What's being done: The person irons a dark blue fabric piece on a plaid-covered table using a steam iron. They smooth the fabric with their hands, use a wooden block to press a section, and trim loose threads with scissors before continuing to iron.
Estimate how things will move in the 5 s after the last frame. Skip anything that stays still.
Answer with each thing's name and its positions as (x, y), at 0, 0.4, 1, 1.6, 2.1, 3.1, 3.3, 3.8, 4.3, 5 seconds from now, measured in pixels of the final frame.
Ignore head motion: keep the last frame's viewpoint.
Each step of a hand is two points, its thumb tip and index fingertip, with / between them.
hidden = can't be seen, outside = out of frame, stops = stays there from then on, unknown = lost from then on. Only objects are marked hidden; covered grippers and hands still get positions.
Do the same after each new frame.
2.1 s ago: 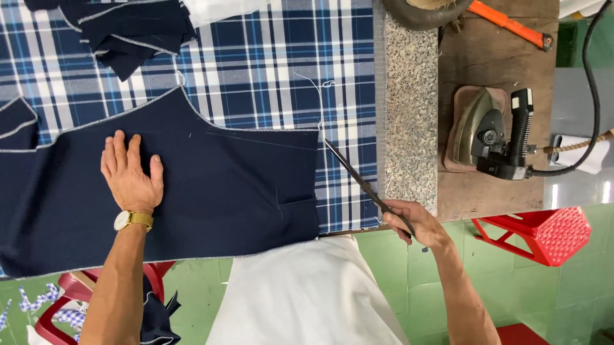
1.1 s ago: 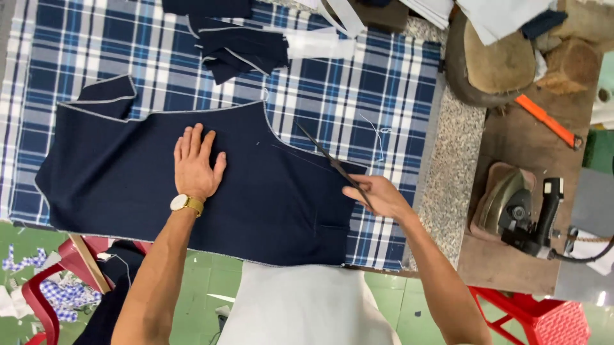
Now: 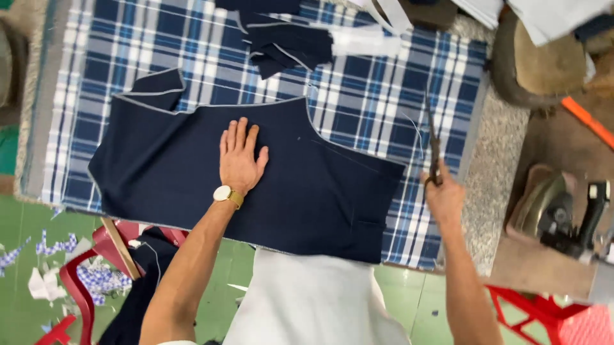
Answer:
navy trouser fabric panel: (254, 179) (242, 172) (265, 144) (251, 120) (251, 124) (251, 124) (251, 124) (251, 124) (249, 121) (213, 187)
large tailor's scissors: (435, 149) (453, 160) (457, 160) (457, 160) (452, 158) stops
left hand: (267, 147)/(257, 126) (241, 122)/(236, 99) (203, 82)/(202, 78) (276, 158)/(269, 134) (277, 159)/(269, 136) (289, 163)/(283, 141) (289, 163)/(283, 141) (291, 166)/(287, 146) (299, 188)/(292, 161) (54, 175)/(63, 148)
right hand: (422, 173)/(438, 161) (440, 190)/(453, 175) (412, 115)/(410, 108) (365, 189)/(390, 170) (432, 194)/(440, 183) (375, 177)/(373, 166) (374, 182)/(372, 168) (375, 175)/(373, 170) (377, 173)/(376, 170) (405, 197)/(409, 191)

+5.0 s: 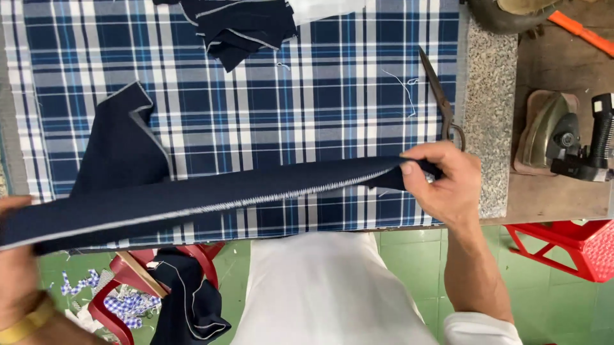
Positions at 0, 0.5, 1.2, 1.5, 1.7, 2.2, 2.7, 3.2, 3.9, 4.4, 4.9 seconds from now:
navy trouser fabric panel: (206, 196) (229, 166) (202, 150) (198, 94) (195, 128) (191, 156) stops
large tailor's scissors: (444, 107) (444, 107) (444, 107) (444, 107) (444, 107) (444, 107) (444, 107) (444, 107) (445, 111) (449, 73) (449, 75)
loose white thread: (407, 87) (407, 87) (407, 87) (407, 87) (407, 87) (407, 87) (392, 96) hidden hidden hidden hidden
left hand: (38, 227)/(38, 197) (124, 145)/(102, 114) (55, 145)/(50, 128) unknown
right hand: (402, 162)/(405, 154) (365, 117)/(366, 103) (343, 90)/(343, 84) (407, 94)/(402, 76) (371, 171)/(365, 164) (392, 134)/(400, 120) (395, 105)/(399, 105) (430, 183)/(429, 177) (447, 128)/(457, 115) (453, 94)/(465, 75) (582, 122)/(612, 109)

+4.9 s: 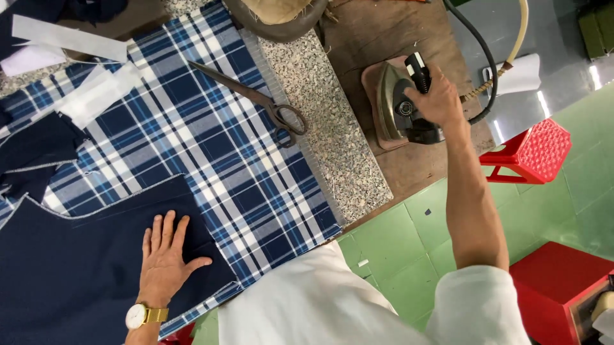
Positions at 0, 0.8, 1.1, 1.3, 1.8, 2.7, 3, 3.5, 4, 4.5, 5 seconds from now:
steam iron with black handle: (408, 107) (367, 191) (278, 234) (247, 239) (214, 245) (235, 237) (217, 243) (184, 253) (223, 238) (231, 234) (218, 239)
left hand: (211, 259)/(186, 217) (210, 261)/(184, 219) (210, 265)/(186, 218) (211, 266)/(186, 218) (138, 292)/(91, 273) (186, 270)/(156, 239) (191, 276)/(157, 237) (95, 292)/(34, 287) (187, 265)/(153, 240) (203, 271)/(173, 230) (186, 278)/(149, 239)
right hand: (405, 89)/(425, 65) (346, 180)/(358, 161) (250, 264)/(256, 227) (213, 287)/(218, 248) (170, 293)/(178, 268) (199, 280)/(209, 259) (175, 290)/(184, 268) (133, 316)/(145, 289) (173, 283)/(192, 266) (189, 281)/(199, 257) (173, 284)/(189, 265)

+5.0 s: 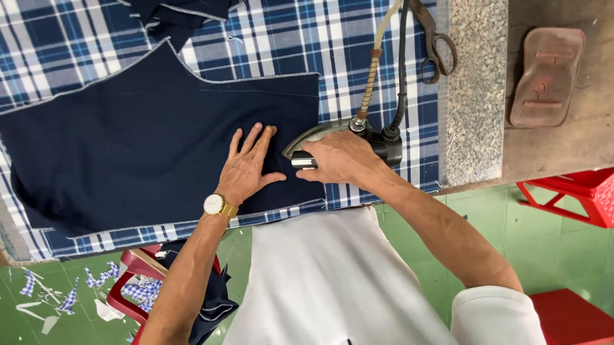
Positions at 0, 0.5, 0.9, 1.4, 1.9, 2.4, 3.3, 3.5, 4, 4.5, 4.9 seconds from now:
steam iron with black handle: (339, 148) (311, 148) (317, 148) (360, 147) (319, 147) (303, 147) (331, 146) (309, 146) (321, 149) (357, 146) (330, 148)
left hand: (287, 177)/(270, 126) (243, 168)/(206, 125) (255, 157)/(235, 123) (300, 171)/(285, 125) (252, 167)/(225, 123) (232, 150)/(214, 119) (280, 166)/(255, 122) (226, 152)/(194, 123) (258, 164)/(237, 130) (290, 168)/(277, 126) (286, 172)/(269, 124)
right hand: (302, 171)/(315, 160) (265, 180)/(278, 163) (271, 176)/(290, 166) (325, 171)/(336, 160) (279, 176)/(291, 165) (262, 176)/(278, 165) (287, 173)/(303, 159) (266, 173)/(282, 161) (276, 180)/(298, 171) (325, 174)/(335, 161) (287, 174)/(303, 162)

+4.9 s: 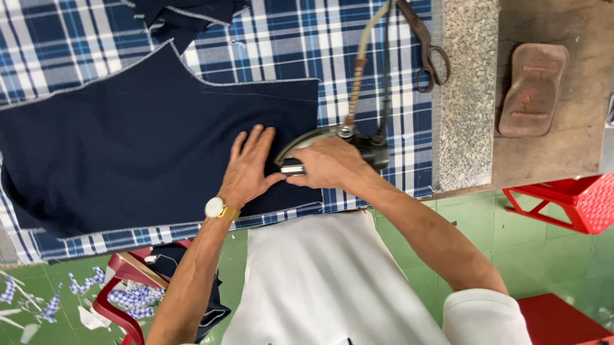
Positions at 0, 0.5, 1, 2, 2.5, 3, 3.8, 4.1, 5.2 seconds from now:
steam iron with black handle: (330, 153) (297, 151) (352, 150) (296, 150) (334, 155) (337, 156) (296, 157) (343, 151) (370, 146)
left hand: (284, 176)/(269, 128) (221, 149)/(202, 125) (294, 166)/(281, 131) (209, 160)/(179, 132) (269, 166)/(258, 137) (246, 160)/(235, 137) (219, 156)/(206, 136) (269, 164)/(257, 142) (314, 170)/(308, 135)
right hand: (288, 178)/(302, 167) (250, 179)/(273, 171) (314, 171)/(332, 166) (251, 178)/(273, 170) (288, 180)/(310, 174) (300, 182)/(319, 172) (252, 199)/(266, 174) (307, 182)/(326, 167) (341, 156)/(353, 138)

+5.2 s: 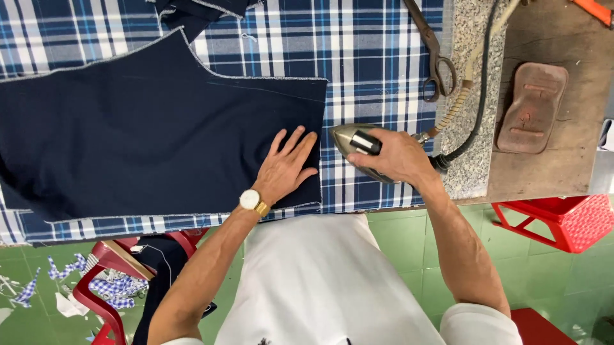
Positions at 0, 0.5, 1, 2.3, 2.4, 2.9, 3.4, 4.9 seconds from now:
steam iron with black handle: (378, 151) (381, 149) (368, 162) (317, 151) (331, 151) (353, 156) (327, 157) (318, 145)
left hand: (318, 171)/(315, 136) (317, 173)/(315, 131) (317, 174)/(314, 131) (263, 162)/(246, 127) (276, 163)/(261, 128) (290, 173)/(279, 129) (270, 168)/(261, 132) outside
right hand: (349, 159)/(361, 142) (354, 148)/(364, 141) (343, 181)/(349, 166) (269, 175)/(294, 172) (285, 174)/(309, 172) (318, 174)/(333, 167) (289, 178)/(305, 168) (282, 142)/(283, 147)

